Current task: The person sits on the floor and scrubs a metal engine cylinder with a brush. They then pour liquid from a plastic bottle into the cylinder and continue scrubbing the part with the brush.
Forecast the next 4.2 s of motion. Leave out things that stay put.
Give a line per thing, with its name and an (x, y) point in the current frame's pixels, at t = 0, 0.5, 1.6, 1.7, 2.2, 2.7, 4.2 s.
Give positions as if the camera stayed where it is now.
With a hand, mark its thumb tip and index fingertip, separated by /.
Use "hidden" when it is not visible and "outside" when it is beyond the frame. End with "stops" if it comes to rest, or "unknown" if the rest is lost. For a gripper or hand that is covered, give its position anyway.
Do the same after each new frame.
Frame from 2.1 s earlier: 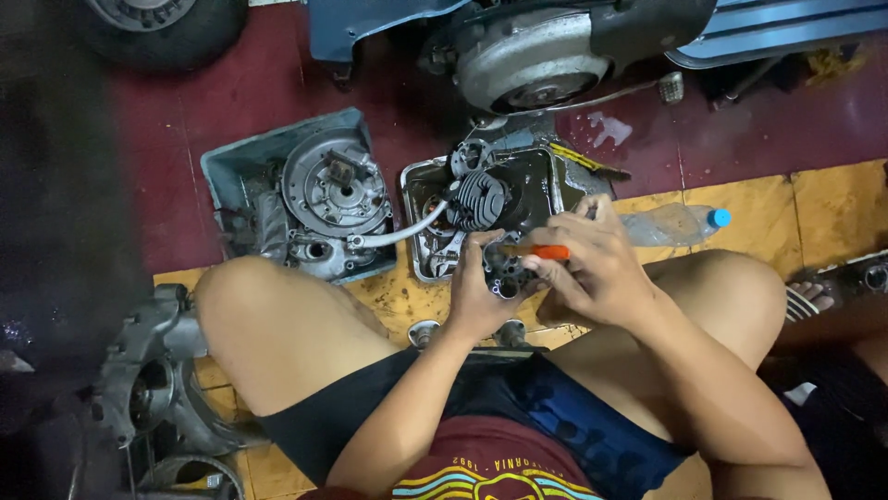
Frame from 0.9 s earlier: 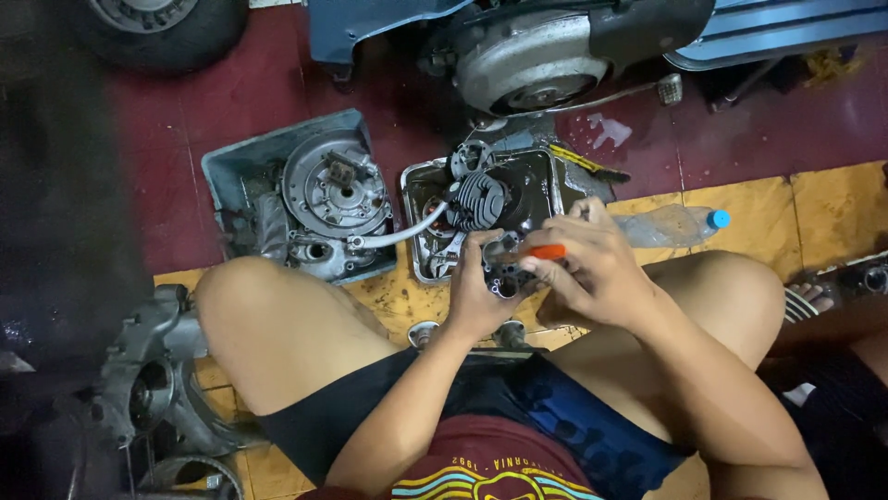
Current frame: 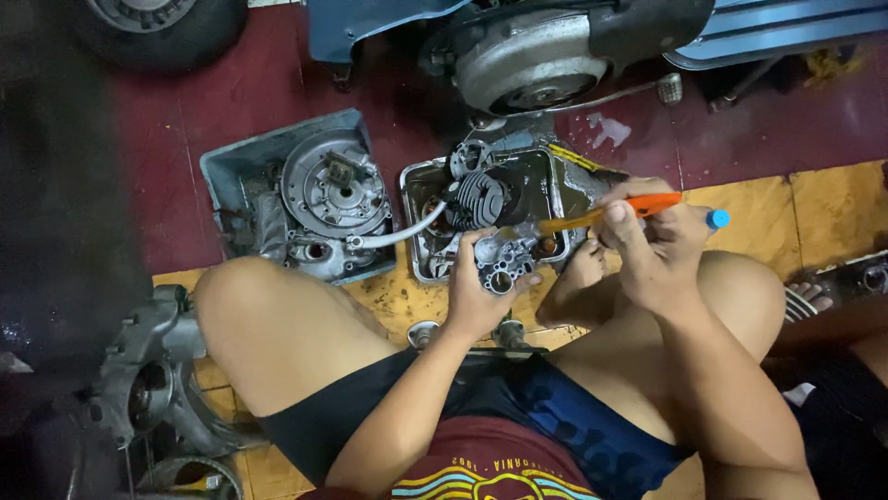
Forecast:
orange-handled brush: (586, 219) (556, 230) (577, 216) (573, 219) (573, 216) (565, 226) (524, 252)
right hand: (608, 202)/(595, 200) (559, 233)/(553, 226) (587, 202)/(585, 203) (579, 208)/(580, 211) (580, 205)/(576, 204) (569, 222)/(565, 218) (518, 264)/(517, 245)

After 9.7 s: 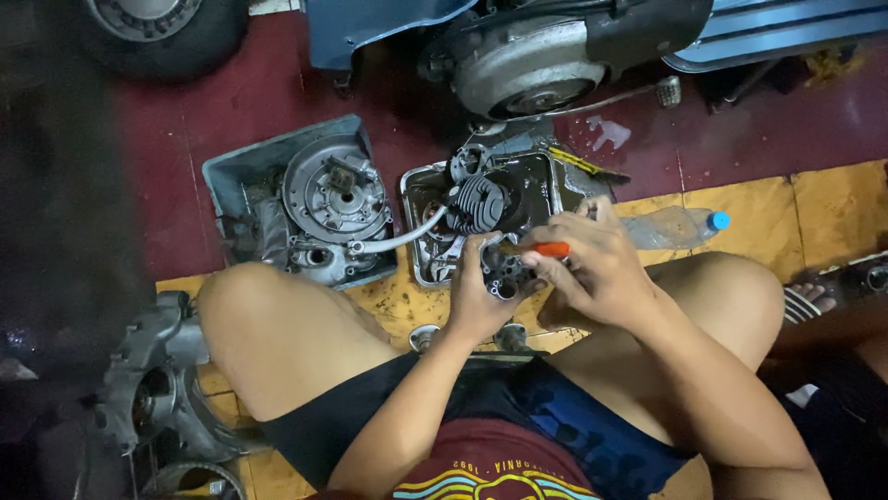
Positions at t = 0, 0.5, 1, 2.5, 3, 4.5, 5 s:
small gray metal engine part: (505, 272) (503, 271) (505, 269) (522, 268) (532, 266) (517, 261) (519, 257)
orange-handled brush: (531, 250) (529, 251) (529, 245) (659, 226) (644, 234) (606, 230) (632, 227)
left hand: (544, 286)/(500, 239) (541, 287)/(497, 239) (539, 276)/(502, 240) (486, 232)/(543, 246) (500, 239)/(543, 243) (494, 228)/(529, 238) (489, 225)/(525, 234)
right hand: (530, 262)/(529, 245) (527, 264)/(525, 245) (521, 258)/(522, 254) (657, 216)/(651, 219) (631, 226)/(628, 230) (587, 231)/(574, 232) (629, 218)/(623, 214)

